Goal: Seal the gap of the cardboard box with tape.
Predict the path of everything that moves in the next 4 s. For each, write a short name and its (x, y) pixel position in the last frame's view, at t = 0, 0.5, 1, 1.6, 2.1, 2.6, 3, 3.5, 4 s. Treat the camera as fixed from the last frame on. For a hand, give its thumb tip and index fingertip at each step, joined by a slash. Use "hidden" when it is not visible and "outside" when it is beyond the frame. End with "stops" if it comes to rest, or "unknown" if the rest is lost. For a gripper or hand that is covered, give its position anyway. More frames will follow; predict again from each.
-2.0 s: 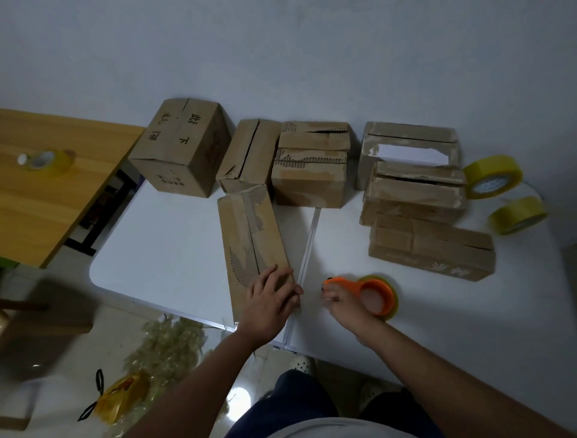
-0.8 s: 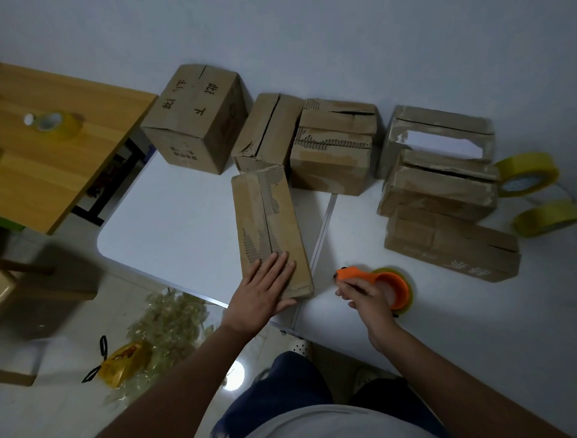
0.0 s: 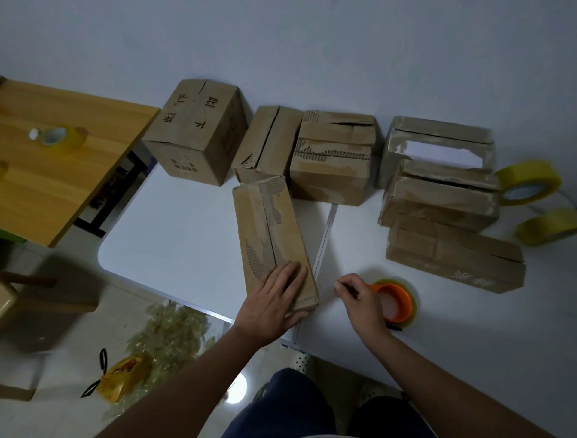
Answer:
left hand: (308, 311)/(299, 270) (303, 314)/(299, 269) (304, 312)/(299, 269) (306, 314)/(299, 269) (307, 316)/(300, 270) (208, 292)/(224, 296) (221, 316)/(240, 325) (236, 311)/(240, 318) (246, 303)/(250, 307)
right hand: (335, 286)/(335, 289) (315, 281)/(313, 283) (315, 280)/(313, 275) (320, 303)/(310, 274) (304, 306)/(308, 278) (268, 315)/(258, 279) (256, 321)/(253, 278) (258, 311)/(261, 274) (259, 311)/(260, 273)

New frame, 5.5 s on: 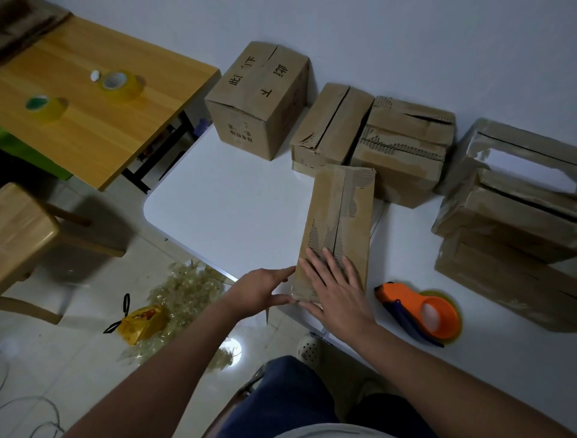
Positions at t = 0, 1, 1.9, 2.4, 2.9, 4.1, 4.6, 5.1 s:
long cardboard box with torn surface: (336, 235) (311, 239) (276, 230) (322, 234) (319, 230) (314, 229) stops
orange and blue tape dispenser: (420, 313) (420, 313) (420, 313) (420, 313) (412, 308) (402, 301) (389, 296) (401, 297)
left hand: (294, 298)/(299, 263) (333, 277)/(324, 227) (310, 263)/(298, 227) (340, 280)/(342, 242) (331, 301)/(340, 266) (370, 282)/(381, 291) (353, 281)/(360, 291) (322, 280)/(326, 288)
right hand: (300, 298)/(307, 259) (360, 266)/(364, 257) (344, 233)/(347, 224) (394, 282)/(387, 282) (403, 325)/(418, 321) (438, 292)/(429, 297) (415, 295)/(414, 291) (418, 291)/(420, 289)

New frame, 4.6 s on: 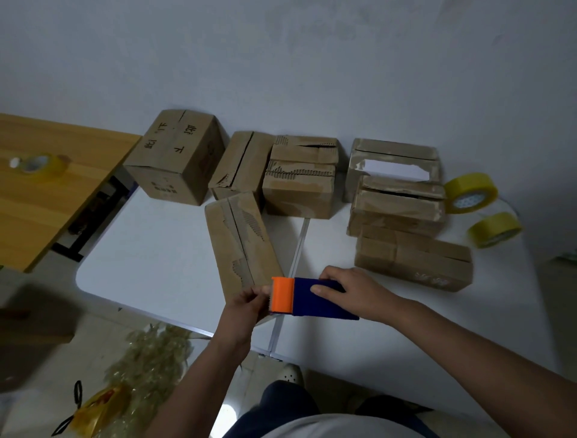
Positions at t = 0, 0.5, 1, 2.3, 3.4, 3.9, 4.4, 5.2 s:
long cardboard box with torn surface: (243, 253) (243, 253) (243, 253) (243, 253) (243, 253) (243, 253) (237, 259) (227, 259)
orange and blue tape dispenser: (314, 298) (324, 297) (320, 295) (332, 284) (302, 305) (303, 305) (307, 304) (323, 300)
left hand: (268, 291)/(276, 298) (244, 297)/(249, 304) (236, 298)/(241, 305) (215, 325)/(221, 327) (209, 312)/(202, 323) (171, 318)/(164, 311) (257, 301)/(255, 276) (263, 298)/(262, 281)
right hand: (312, 287)/(317, 284) (318, 283)/(324, 282) (315, 282)/(322, 281) (324, 277)/(332, 267) (289, 296)/(309, 288) (291, 296)/(309, 287) (296, 296)/(312, 288) (319, 291)/(328, 281)

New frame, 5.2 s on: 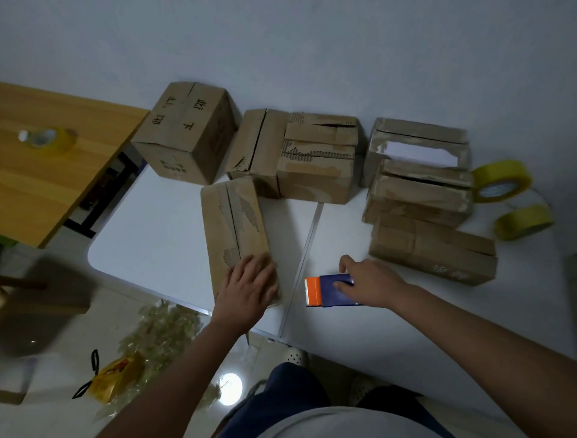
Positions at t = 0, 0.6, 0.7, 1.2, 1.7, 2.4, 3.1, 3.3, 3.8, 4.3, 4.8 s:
orange and blue tape dispenser: (337, 291) (333, 273) (344, 265) (349, 276) stops
left hand: (275, 286)/(274, 268) (275, 284)/(280, 280) (274, 284)/(280, 281) (274, 285)/(279, 281) (263, 280)/(271, 262) (273, 297)/(271, 266) (271, 315)/(264, 265) stops
right hand: (333, 281)/(342, 271) (325, 261)/(333, 257) (340, 252)/(347, 245) (299, 279)/(300, 282) (307, 285)/(305, 279) (303, 277)/(301, 276) (285, 273)/(283, 273) (279, 275)/(278, 274) (303, 288)/(285, 275) (297, 284)/(278, 264) (285, 302)/(272, 257)

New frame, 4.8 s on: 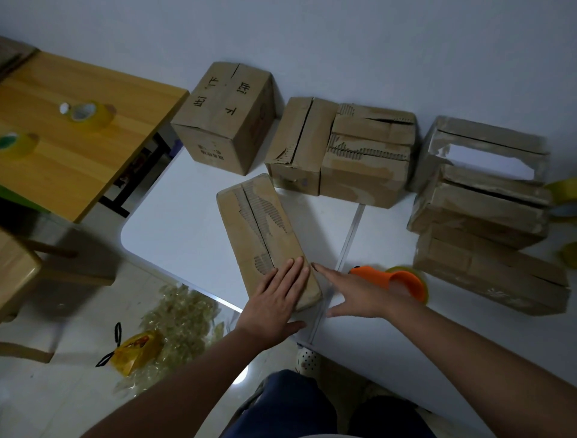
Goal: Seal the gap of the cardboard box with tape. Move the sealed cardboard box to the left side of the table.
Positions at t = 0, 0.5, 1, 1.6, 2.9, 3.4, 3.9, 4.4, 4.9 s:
long cardboard box with torn surface: (267, 244) (268, 248) (271, 248) (276, 244) (278, 244) (278, 244) (269, 252) (270, 250) (184, 234)
orange and blue tape dispenser: (395, 284) (395, 284) (395, 284) (395, 284) (395, 284) (395, 284) (395, 284) (378, 287) (379, 295)
left hand: (307, 324)/(303, 266) (276, 269)/(273, 249) (238, 322)/(250, 328) (247, 319)/(249, 319) (260, 331)/(258, 294) (267, 323)/(261, 289) (256, 324)/(247, 283) (333, 275)/(325, 262) (209, 250)/(216, 229)
right hand: (323, 312)/(312, 260) (305, 313)/(305, 254) (266, 325)/(254, 282) (265, 322)/(255, 281) (264, 319)/(255, 279) (263, 319)/(256, 278) (284, 326)/(261, 290) (380, 297)/(373, 273) (311, 240)/(309, 232)

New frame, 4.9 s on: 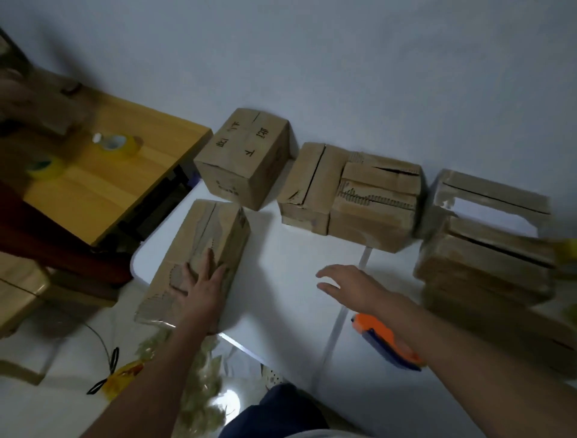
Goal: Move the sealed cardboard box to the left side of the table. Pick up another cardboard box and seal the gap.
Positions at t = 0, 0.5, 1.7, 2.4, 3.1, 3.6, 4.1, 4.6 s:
long cardboard box with torn surface: (195, 266) (160, 216) (168, 227) stops
cardboard box with Chinese characters: (243, 157) (243, 157) (248, 158) (250, 159) (250, 142) (261, 131) (299, 205) (287, 262)
left hand: (218, 285)/(227, 263) (199, 215)/(204, 194) (215, 153)/(214, 150) (217, 159)/(216, 151) (209, 141)/(209, 130) (214, 82)/(208, 72) (261, 143)/(268, 148) (237, 204)/(234, 191)
right hand: (318, 283)/(316, 273) (277, 223)/(279, 222) (250, 162)/(256, 167) (251, 168)/(257, 162) (255, 157)/(273, 137) (272, 99)/(296, 85) (335, 200)/(369, 166) (340, 254)/(372, 239)

